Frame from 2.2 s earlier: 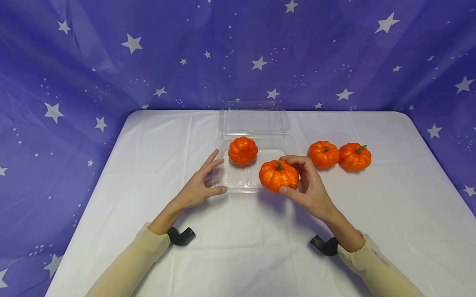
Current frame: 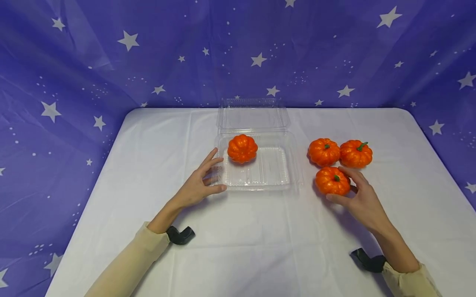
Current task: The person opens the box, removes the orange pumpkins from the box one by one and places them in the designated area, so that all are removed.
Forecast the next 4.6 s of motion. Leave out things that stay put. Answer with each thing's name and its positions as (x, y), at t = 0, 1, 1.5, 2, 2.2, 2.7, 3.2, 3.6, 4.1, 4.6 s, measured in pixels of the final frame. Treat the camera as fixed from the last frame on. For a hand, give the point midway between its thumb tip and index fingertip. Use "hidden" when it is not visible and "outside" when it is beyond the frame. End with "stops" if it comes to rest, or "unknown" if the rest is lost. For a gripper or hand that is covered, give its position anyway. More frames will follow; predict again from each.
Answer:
right hand: (332, 181) (333, 181) (333, 180) (333, 179) (331, 178) (319, 178) (298, 177) (277, 172) (254, 161) (244, 147)

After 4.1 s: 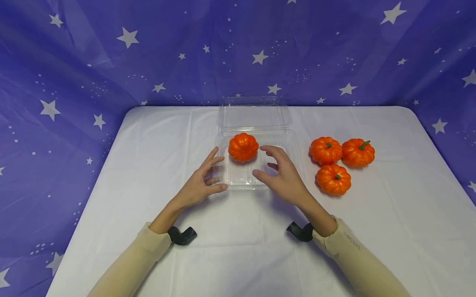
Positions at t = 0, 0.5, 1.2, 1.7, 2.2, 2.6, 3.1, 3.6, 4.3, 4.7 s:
small orange pumpkin: (243, 148) (243, 148) (238, 155) (238, 155) (238, 154) (241, 151) (240, 151) (244, 150) (253, 155) (261, 162)
right hand: (255, 160) (245, 146) (243, 152) (242, 150) (240, 153) (242, 149) (240, 148) (245, 146) (253, 155) (261, 162)

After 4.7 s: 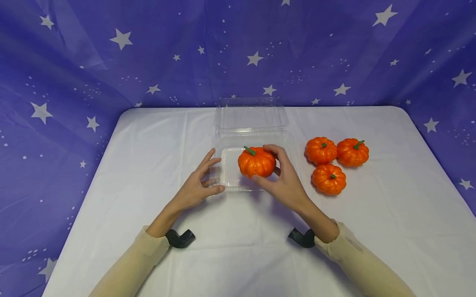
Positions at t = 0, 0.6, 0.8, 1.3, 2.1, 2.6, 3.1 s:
small orange pumpkin: (257, 163) (271, 175) (274, 177) (301, 177) (359, 183) (368, 181) (363, 182)
right hand: (257, 162) (269, 177) (272, 179) (300, 178) (361, 183) (372, 180) (367, 181)

